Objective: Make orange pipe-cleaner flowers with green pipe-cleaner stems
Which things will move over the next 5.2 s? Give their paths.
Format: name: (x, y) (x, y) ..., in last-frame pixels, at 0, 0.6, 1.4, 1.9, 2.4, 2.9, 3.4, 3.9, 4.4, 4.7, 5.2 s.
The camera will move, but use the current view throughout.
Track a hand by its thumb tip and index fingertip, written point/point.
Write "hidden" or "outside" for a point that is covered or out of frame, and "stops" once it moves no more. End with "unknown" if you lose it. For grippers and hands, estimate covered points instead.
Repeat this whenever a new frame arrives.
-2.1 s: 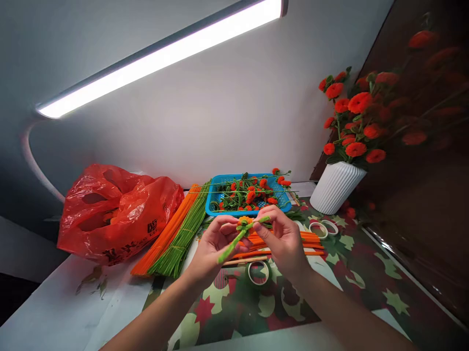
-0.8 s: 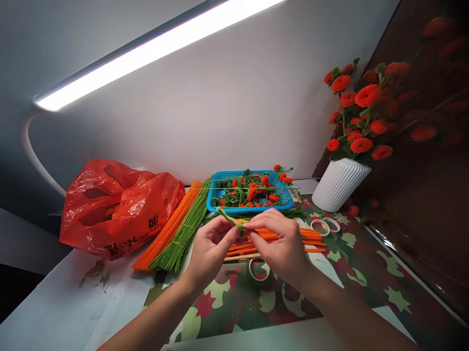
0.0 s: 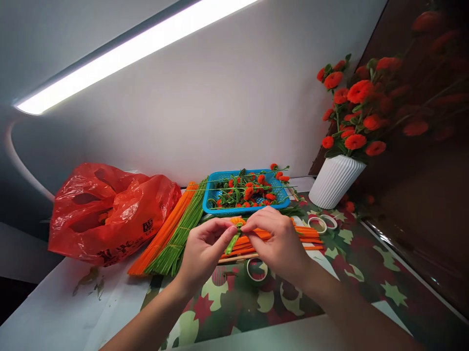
orange pipe-cleaner flower with green stem: (237, 228) (238, 229) (238, 228) (236, 226) (237, 230) (243, 234) (237, 226) (239, 230) (234, 219) (238, 223) (243, 235)
left hand: (237, 229)/(236, 232) (231, 235)/(237, 236) (232, 234)/(236, 235) (238, 228)/(231, 235) (240, 230)/(235, 243) (232, 245)/(245, 247) (238, 227)/(238, 231) (233, 241)/(241, 243) (236, 227)/(231, 224) (239, 233)/(237, 227) (245, 236)/(244, 231)
right hand: (249, 229)/(243, 237) (241, 228)/(249, 226) (243, 223)/(245, 233) (248, 224)/(246, 231) (251, 231)/(245, 234) (240, 240)/(246, 241) (249, 226)/(244, 229) (238, 228)/(244, 235) (239, 226)/(244, 233) (245, 231)/(239, 226) (251, 235)/(248, 238)

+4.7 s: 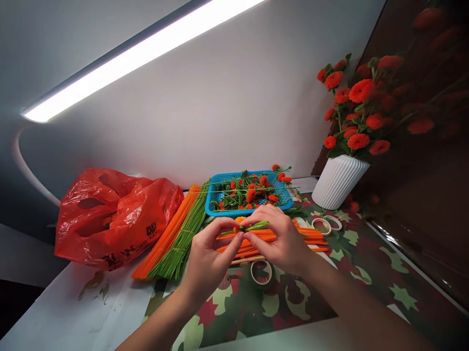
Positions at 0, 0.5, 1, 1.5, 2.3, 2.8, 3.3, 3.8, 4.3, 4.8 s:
orange pipe-cleaner flower with green stem: (241, 226) (247, 238) (248, 240) (246, 236) (246, 255) (246, 231) (245, 249) (244, 232) (243, 234) (242, 261)
left hand: (242, 236)/(241, 230) (249, 239)/(248, 234) (249, 242)/(249, 240) (245, 246)/(251, 240) (245, 246)/(249, 255) (249, 239)/(247, 230) (244, 241)/(248, 251) (239, 226)/(245, 228) (249, 237)/(250, 231) (246, 257)/(247, 265)
right hand: (248, 234)/(243, 229) (255, 238)/(252, 242) (256, 234)/(254, 233) (251, 246)/(254, 245) (249, 256)/(253, 251) (249, 226)/(257, 231) (250, 253)/(255, 244) (247, 232)/(248, 231) (242, 235)/(250, 240) (242, 266)/(249, 258)

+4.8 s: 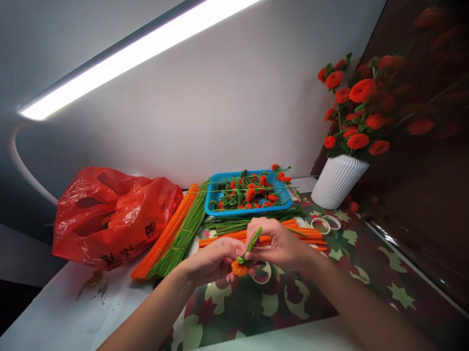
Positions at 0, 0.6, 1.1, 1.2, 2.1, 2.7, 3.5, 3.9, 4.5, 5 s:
orange pipe-cleaner flower with green stem: (242, 260) (240, 228) (246, 233) (244, 232) (253, 262) (257, 273) (256, 275) stops
left hand: (246, 256)/(246, 264) (240, 234)/(241, 223) (238, 236)/(246, 233) (238, 235)/(242, 226) (248, 261)/(251, 257) (250, 272)/(254, 263) (242, 279)/(251, 279) (249, 285)/(256, 272) (246, 284)/(257, 277) (251, 278)/(249, 283)
right hand: (242, 265)/(248, 257) (249, 228)/(256, 232) (247, 230)/(255, 244) (245, 228)/(253, 244) (255, 255)/(255, 266) (259, 263)/(262, 272) (259, 271)/(267, 285) (261, 277)/(271, 289) (261, 275)/(270, 287) (259, 275)/(265, 286)

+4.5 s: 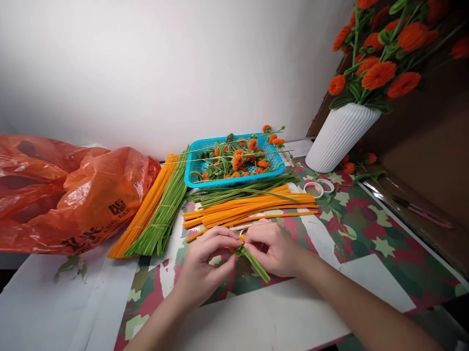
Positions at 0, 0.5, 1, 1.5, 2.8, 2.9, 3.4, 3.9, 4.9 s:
orange pipe-cleaner flower with green stem: (243, 248) (242, 247) (235, 237) (238, 242) (233, 243) (219, 236) (211, 231) (226, 237) (233, 243)
left hand: (233, 254)/(243, 248) (237, 249)/(235, 254) (230, 239)/(228, 248) (230, 247)/(231, 257) (231, 239)/(230, 240) (219, 231)/(219, 232) (211, 231)/(211, 221) (229, 236)/(230, 239) (233, 252)/(236, 259)
right hand: (248, 245)/(258, 256) (247, 245)/(253, 254) (247, 235)/(254, 246) (246, 241)/(255, 255) (251, 231)/(259, 244) (256, 225)/(258, 232) (250, 252)/(254, 249) (244, 253)/(246, 258) (247, 254)/(249, 259)

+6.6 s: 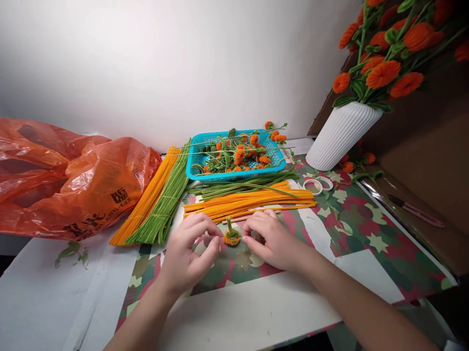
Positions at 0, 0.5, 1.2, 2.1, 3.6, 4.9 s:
orange pipe-cleaner flower with green stem: (232, 236) (234, 239) (233, 240) (237, 248) (233, 246) (231, 230)
left hand: (220, 236)/(223, 244) (227, 236)/(231, 240) (235, 244)/(232, 245) (233, 243)/(233, 252) (237, 234)/(227, 233) (235, 234)/(231, 225)
right hand: (245, 237)/(250, 244) (239, 232)/(243, 235) (240, 233)/(244, 237) (241, 239)/(244, 240) (236, 239)/(241, 243) (243, 229)/(251, 219)

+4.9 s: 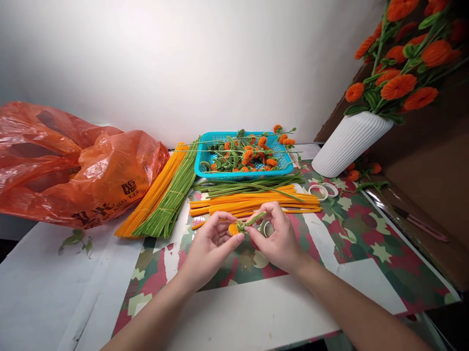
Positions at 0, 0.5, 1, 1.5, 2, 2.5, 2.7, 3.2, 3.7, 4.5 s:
orange pipe-cleaner flower with green stem: (238, 228) (236, 232) (234, 233) (238, 249) (238, 251) (240, 251) (239, 236) (241, 248) (240, 237) (236, 240)
left hand: (242, 233)/(237, 224) (234, 236)/(238, 235) (232, 235)/(234, 234) (240, 244)/(236, 248) (240, 245)/(237, 249) (246, 241)/(246, 249) (246, 240)/(241, 226) (245, 241)/(242, 248) (248, 241)/(242, 234) (243, 242)/(244, 243)
right hand: (249, 228)/(258, 219) (246, 232)/(250, 224) (244, 233)/(247, 221) (243, 236)/(237, 237) (240, 243)/(240, 245) (241, 241)/(246, 244) (244, 233)/(250, 237) (242, 239)/(247, 242) (245, 231)/(251, 237) (243, 237)/(249, 241)

